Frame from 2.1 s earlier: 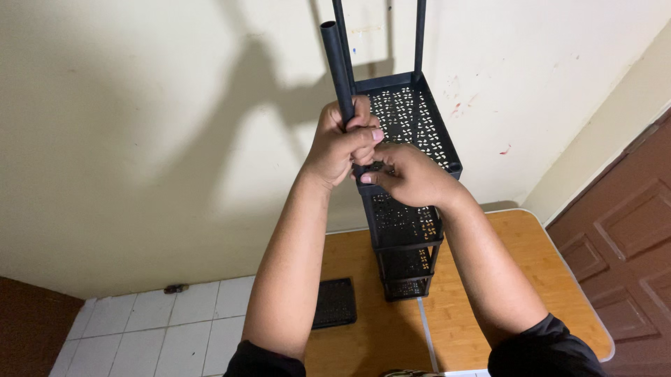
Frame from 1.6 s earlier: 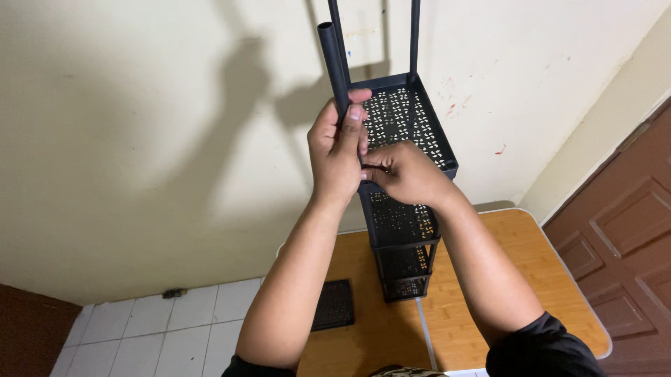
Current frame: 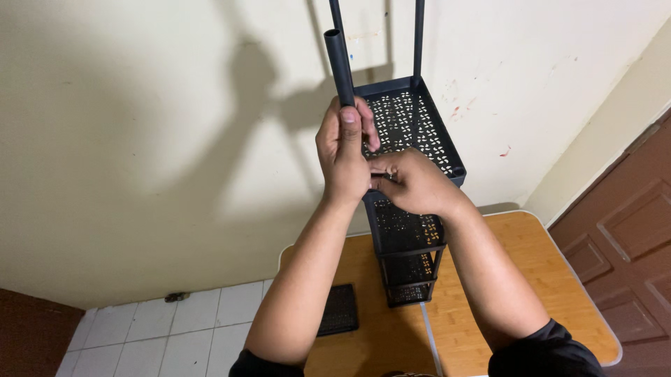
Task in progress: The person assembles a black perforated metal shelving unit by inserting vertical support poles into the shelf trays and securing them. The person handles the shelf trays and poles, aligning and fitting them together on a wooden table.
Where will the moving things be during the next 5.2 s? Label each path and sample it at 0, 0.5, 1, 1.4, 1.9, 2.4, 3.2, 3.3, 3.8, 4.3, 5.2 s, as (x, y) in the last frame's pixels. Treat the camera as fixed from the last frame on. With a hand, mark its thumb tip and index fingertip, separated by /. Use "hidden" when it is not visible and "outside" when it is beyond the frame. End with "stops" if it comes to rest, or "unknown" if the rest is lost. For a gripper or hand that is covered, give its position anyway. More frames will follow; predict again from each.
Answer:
left hand: (350, 108)/(372, 113) (366, 113)/(366, 125) (368, 118)/(353, 136) (347, 107)/(370, 110) (383, 108)/(365, 131) (381, 114)/(355, 135) (346, 100)/(370, 93) (343, 100)/(369, 86) (327, 94)/(370, 87) (353, 113)/(355, 87) (390, 114)/(351, 126)
right hand: (371, 186)/(362, 177) (366, 188)/(365, 182) (362, 193)/(360, 181) (368, 186)/(371, 184) (370, 185)/(366, 183) (359, 189)/(362, 180) (361, 178)/(362, 171) (362, 178)/(362, 168) (358, 180)/(360, 166) (366, 179)/(361, 170) (361, 181)/(362, 174)

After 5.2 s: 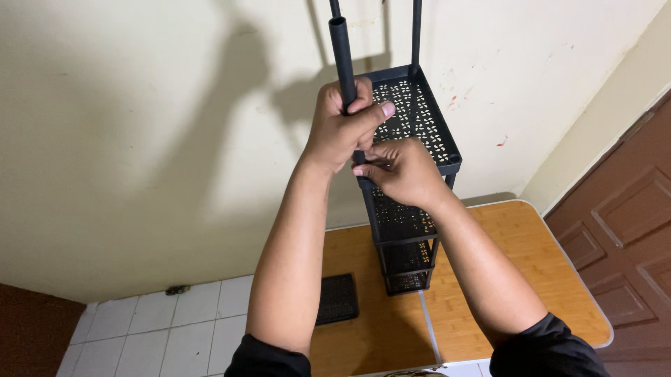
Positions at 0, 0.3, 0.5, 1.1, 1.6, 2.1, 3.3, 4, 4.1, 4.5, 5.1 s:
left hand: (389, 104)/(350, 116) (380, 112)/(341, 114) (370, 92)/(360, 103) (353, 100)/(372, 92) (380, 96)/(358, 116) (377, 103)/(347, 120) (378, 94)/(360, 124) (350, 90)/(369, 94) (348, 92)/(368, 97) (384, 87)/(359, 120) (384, 90)/(358, 120)
right hand: (359, 172)/(361, 165) (362, 174)/(357, 165) (361, 169)/(357, 165) (363, 166)/(364, 155) (367, 165)/(357, 158) (358, 174)/(355, 155) (356, 174)/(355, 163) (377, 170)/(365, 161) (377, 170)/(367, 164) (375, 169)/(368, 167) (363, 176)/(362, 165)

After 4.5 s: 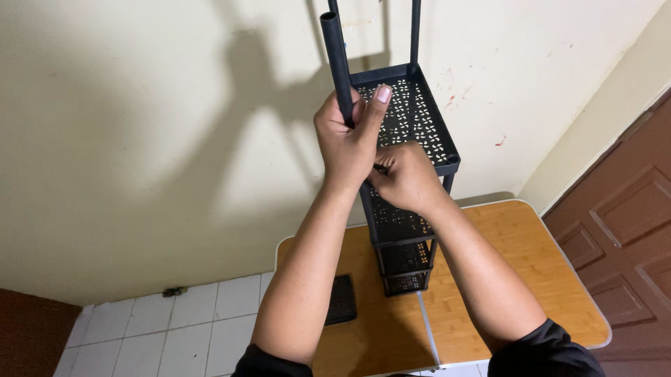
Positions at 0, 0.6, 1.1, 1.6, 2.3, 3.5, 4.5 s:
left hand: (383, 90)/(358, 124) (383, 93)/(357, 123) (345, 97)/(366, 100) (338, 94)/(370, 101) (341, 99)/(361, 90) (381, 111)/(367, 92) (367, 121)/(364, 102)
right hand: (374, 172)/(367, 171) (362, 180)/(361, 168) (378, 174)/(365, 168) (365, 174)/(362, 166) (371, 180)/(369, 166) (374, 177)/(361, 161) (366, 176)/(365, 166)

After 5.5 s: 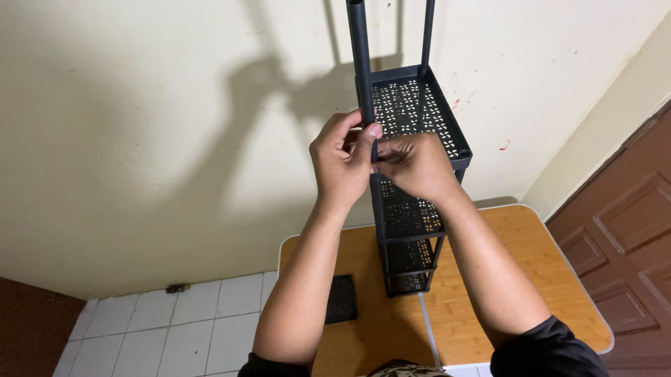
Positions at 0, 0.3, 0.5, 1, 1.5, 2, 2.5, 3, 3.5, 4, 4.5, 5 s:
left hand: (378, 127)/(371, 114) (378, 127)/(366, 108) (380, 124)/(365, 104) (374, 122)/(369, 98) (382, 121)/(366, 106) (377, 125)/(370, 99) (380, 118)/(366, 98) (377, 117)/(366, 91) (376, 119)/(368, 87) (377, 118)/(363, 96) (382, 119)/(364, 99) (374, 121)/(363, 93)

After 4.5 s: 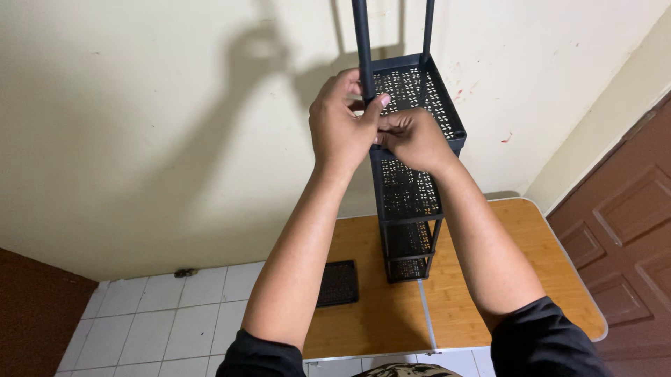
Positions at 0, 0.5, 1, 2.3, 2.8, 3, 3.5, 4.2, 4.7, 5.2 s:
black tubular support pole: (366, 58) (365, 58) (360, 58) (324, 96) (296, 115) (281, 125) (264, 174) (275, 208) (265, 210) (268, 212)
left hand: (385, 95)/(368, 74) (377, 97)/(367, 68) (378, 93)/(362, 73) (304, 82)/(292, 74) (232, 117)/(227, 104) (218, 137)/(211, 125) (204, 195)/(203, 193) (220, 233)/(222, 231) (211, 222)/(212, 215) (215, 218)/(219, 211)
right hand: (375, 140)/(367, 127) (373, 140)/(371, 128) (372, 136)/(370, 126) (374, 120)/(372, 113) (361, 113)/(351, 94) (346, 113)/(343, 92) (321, 154)/(332, 148) (329, 183)/(330, 185) (327, 196)/(335, 194) (330, 214)/(332, 202)

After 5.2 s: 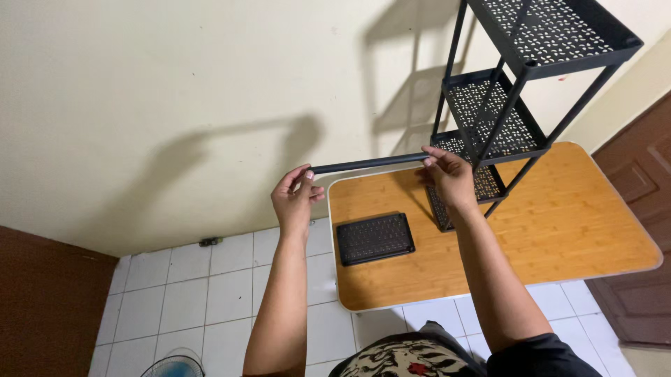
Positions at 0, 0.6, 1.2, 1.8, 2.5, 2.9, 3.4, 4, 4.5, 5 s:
black tubular support pole: (370, 162) (372, 177) (373, 199) (369, 229) (368, 239) (368, 235) (393, 259) stops
left hand: (310, 173)/(309, 167) (318, 180)/(317, 174) (330, 200)/(328, 196) (334, 225)/(330, 223) (336, 233)/(333, 235) (334, 230)/(332, 231) (331, 212)/(329, 212) (345, 194)/(334, 181) (355, 175)/(339, 154) (422, 113)/(409, 88)
right hand: (427, 162)/(425, 150) (418, 178)/(420, 166) (411, 195)/(412, 186) (401, 218)/(401, 212) (396, 229)/(396, 223) (393, 224)/(394, 213) (401, 201)/(402, 188) (425, 183)/(427, 163) (434, 153)/(436, 128) (519, 63)/(529, 32)

